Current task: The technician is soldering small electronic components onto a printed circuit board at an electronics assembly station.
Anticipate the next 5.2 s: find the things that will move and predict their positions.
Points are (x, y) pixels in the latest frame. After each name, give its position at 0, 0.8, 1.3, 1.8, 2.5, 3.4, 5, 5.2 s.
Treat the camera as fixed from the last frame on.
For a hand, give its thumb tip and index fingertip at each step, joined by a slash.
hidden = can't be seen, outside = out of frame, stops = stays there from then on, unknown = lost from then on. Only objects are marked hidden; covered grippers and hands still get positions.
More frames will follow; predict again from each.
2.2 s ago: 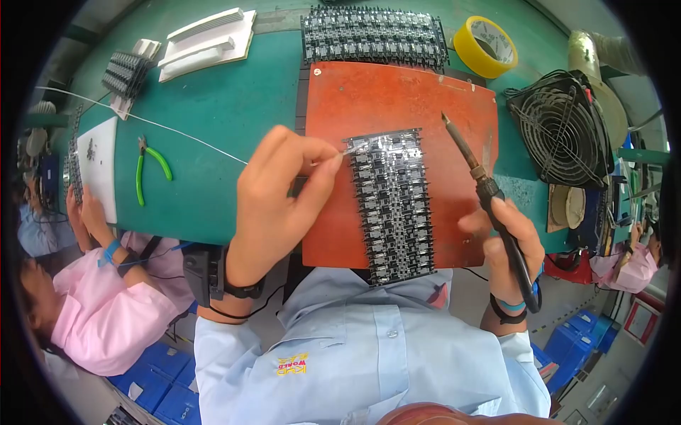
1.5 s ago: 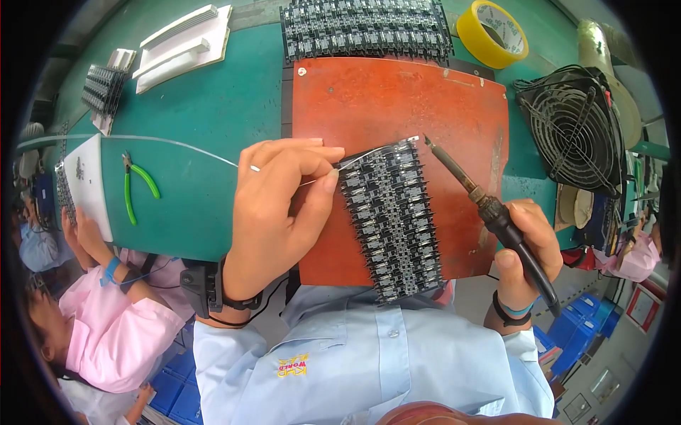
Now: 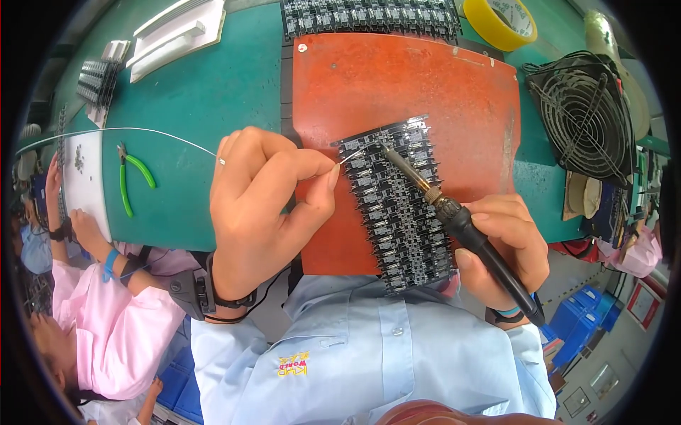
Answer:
black-handled soldering iron: (455, 219) (453, 222) (454, 220) (457, 221) (473, 223) (459, 235) (454, 236) (465, 239)
silver solder wire: (191, 143) (213, 121) (222, 121) (222, 120) (221, 126) (220, 134) (221, 154) (222, 154)
left hand: (318, 175)/(318, 167) (335, 164)/(336, 155) (341, 185)/(342, 189) (339, 185)/(342, 187) (340, 184)/(341, 184) (339, 173)/(345, 169) (342, 203)/(347, 201) (341, 201)/(345, 202)
right hand: (454, 249)/(475, 217) (453, 252)/(472, 220) (457, 250)/(475, 222) (459, 252)/(478, 219) (470, 260)/(497, 223) (461, 264)/(479, 234) (457, 266)/(475, 240) (463, 267)/(486, 239)

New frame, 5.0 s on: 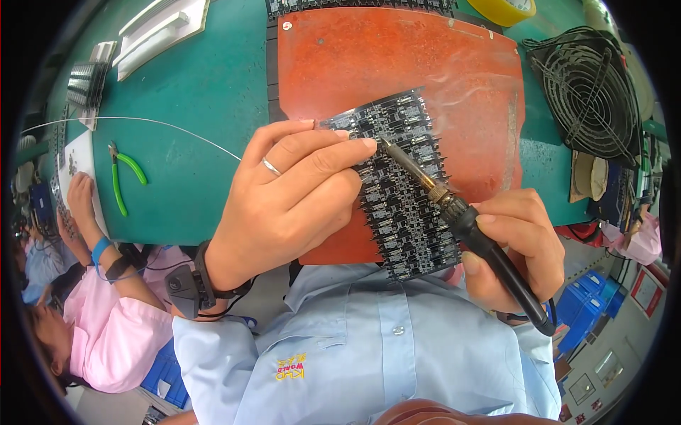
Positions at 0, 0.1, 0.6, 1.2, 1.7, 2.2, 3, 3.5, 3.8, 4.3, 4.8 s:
black-handled soldering iron: (460, 218) (472, 220) (482, 220) (464, 231) (462, 230) (459, 236) (463, 236) (471, 238) (478, 239) (462, 247) (457, 247)
silver solder wire: (208, 140) (208, 140) (202, 130) (196, 146) (201, 148) (205, 152) (201, 169) (198, 170) (197, 168) (186, 179) (195, 168)
left hand: (338, 186)/(343, 183) (337, 184)/(341, 185) (336, 184)/(337, 186) (329, 181)/(333, 175) (342, 166)/(357, 162) (353, 162)/(361, 159) (340, 200)/(347, 194) (339, 203)/(346, 193) (340, 200)/(348, 196) (332, 192)/(324, 190) (340, 189)/(346, 182)
right hand: (464, 250)/(484, 221) (471, 251)/(495, 219) (478, 256)/(507, 221) (465, 267)/(488, 230) (466, 261)/(483, 232) (463, 261)/(482, 237) (464, 262)/(484, 240) (463, 267)/(490, 237) (473, 271)/(501, 239) (462, 278)/(486, 248) (457, 279)/(480, 247)

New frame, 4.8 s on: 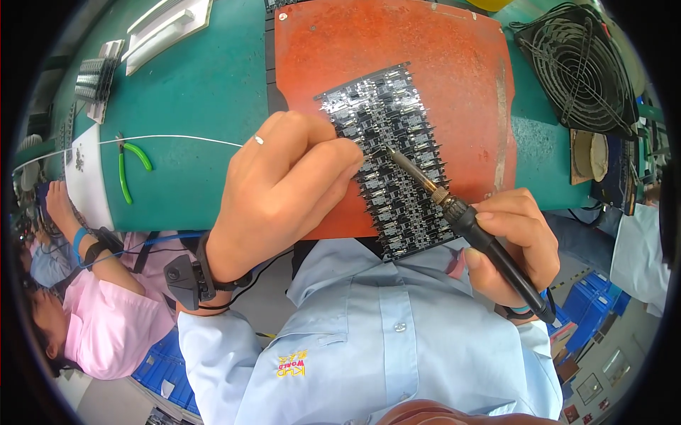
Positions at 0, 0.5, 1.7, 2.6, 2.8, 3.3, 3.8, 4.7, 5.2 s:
black-handled soldering iron: (461, 218) (461, 217) (458, 220) (463, 235) (461, 234) (458, 233) (452, 237) (456, 235) (480, 247)
silver solder wire: (204, 138) (216, 120) (214, 136) (205, 147) (210, 155) (222, 137) (218, 143) (217, 150) (203, 159)
left hand: (342, 161)/(346, 150) (353, 156)/(360, 147) (342, 186)/(353, 180) (333, 180)/(339, 171) (337, 179)/(348, 172) (358, 176)/(363, 166) (348, 180)/(355, 175) (343, 197)/(356, 191) (337, 197)/(338, 196)
right hand: (463, 252)/(484, 217) (468, 246)/(482, 218) (465, 249)/(483, 221) (468, 261)/(487, 237) (466, 260)/(482, 236) (466, 256)/(478, 235) (461, 259)/(476, 237) (463, 260)/(481, 239) (476, 273)/(500, 251)

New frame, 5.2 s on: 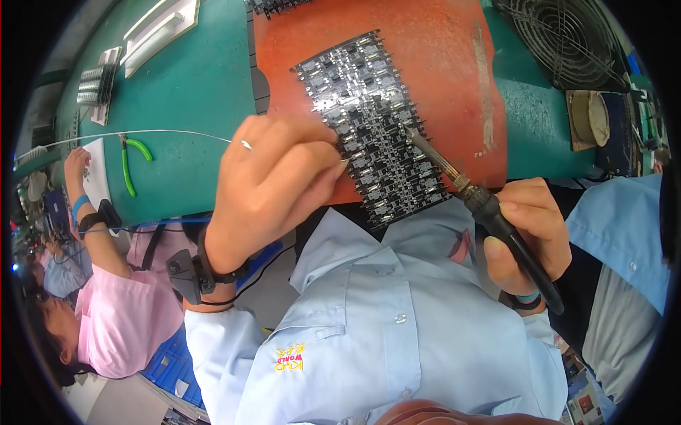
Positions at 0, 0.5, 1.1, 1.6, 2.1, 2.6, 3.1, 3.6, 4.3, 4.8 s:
black-handled soldering iron: (483, 206) (454, 209) (452, 209) (445, 209) (453, 207) (470, 204) (459, 212) (450, 212) (444, 215) (450, 213)
silver solder wire: (197, 133) (199, 152) (209, 131) (208, 147) (211, 143) (208, 145) (191, 158) (206, 151) (211, 158) (209, 159)
left hand: (329, 166)/(327, 160) (326, 161)/(328, 148) (342, 157)/(352, 144) (329, 169)/(339, 160) (330, 179)/(337, 172) (332, 182)/(338, 173) (319, 168)/(316, 162) (337, 167)/(347, 156) (333, 181)/(345, 172) (329, 185)/(342, 179)
right hand: (482, 237)/(504, 206) (462, 235)/(474, 210) (466, 234)/(473, 208) (464, 232)/(468, 210) (466, 233)/(475, 207) (470, 234)/(491, 206) (468, 240)/(486, 214) (460, 239)/(472, 213) (451, 246)/(466, 216) (462, 237)/(472, 215)

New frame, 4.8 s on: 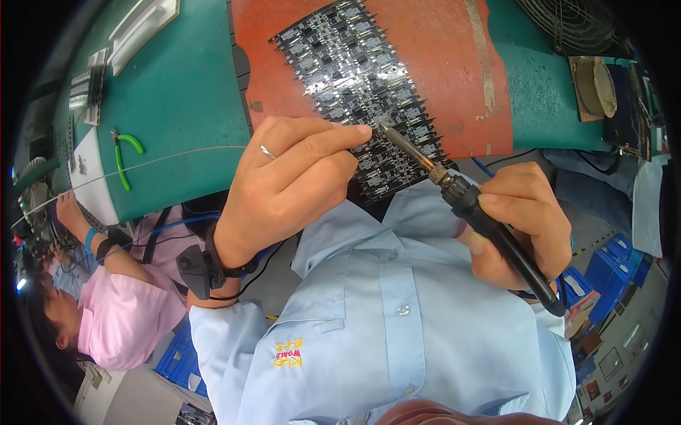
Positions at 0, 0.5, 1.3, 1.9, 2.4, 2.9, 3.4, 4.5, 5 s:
black-handled soldering iron: (461, 195) (459, 191) (583, 164) (583, 166) (479, 175) (470, 166) (469, 164) (458, 200) (454, 206)
silver solder wire: (202, 149) (203, 148) (192, 157) (182, 132) (198, 125) (204, 116) (198, 121) (193, 142) (201, 131)
left hand: (331, 167)/(343, 160) (332, 165)/(344, 158) (330, 170)/(336, 162) (326, 138)/(325, 122) (329, 141)/(337, 128) (328, 137)/(337, 121) (322, 132)/(326, 119) (336, 149)/(338, 143) (347, 145)/(348, 139)
right hand: (474, 223)/(485, 199) (473, 223)/(486, 193) (588, 196)/(603, 173) (594, 199)/(602, 165) (491, 212)/(507, 170) (484, 199)/(497, 157) (484, 199)/(498, 155) (463, 232)/(484, 207) (458, 240)/(482, 214)

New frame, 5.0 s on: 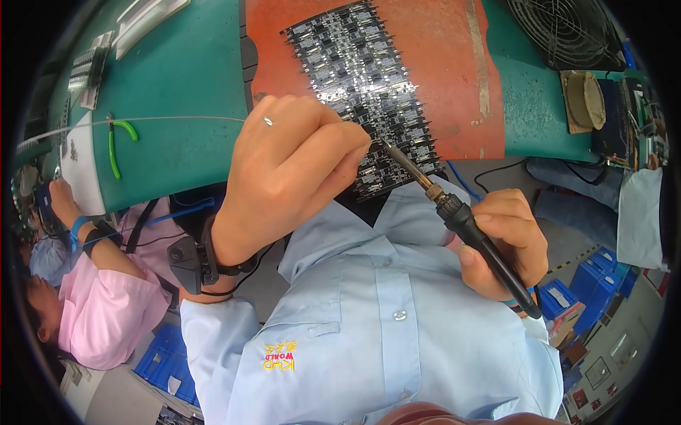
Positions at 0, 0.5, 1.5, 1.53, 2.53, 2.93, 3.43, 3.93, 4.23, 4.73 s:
black-handled soldering iron: (453, 212) (453, 217) (453, 217) (453, 217) (473, 211) (467, 208) (484, 211) (493, 211) (480, 230) (497, 204)
silver solder wire: (204, 117) (213, 116) (216, 136) (216, 137) (208, 137) (219, 137) (179, 145) (219, 202) (211, 121) (219, 127)
black circuit board panel: (365, 93) (365, 93) (365, 93) (365, 93) (365, 93) (365, 93) (365, 93) (365, 93) (365, 93) (373, 79)
left hand: (353, 146)/(357, 139) (348, 145)/(361, 137) (338, 172)/(348, 169) (338, 171)/(348, 169) (339, 163)/(341, 154) (352, 157)/(358, 151) (322, 149)/(310, 148) (338, 226)/(330, 224) (342, 192)/(337, 183) (365, 181)/(361, 162)
right hand: (455, 245)/(481, 221) (452, 247)/(480, 225) (452, 247)/(479, 228) (452, 247)/(479, 228) (479, 247)/(503, 212) (474, 245)/(496, 212) (486, 249)/(511, 213) (501, 250)/(521, 217) (483, 262)/(508, 233) (500, 244)/(525, 213)

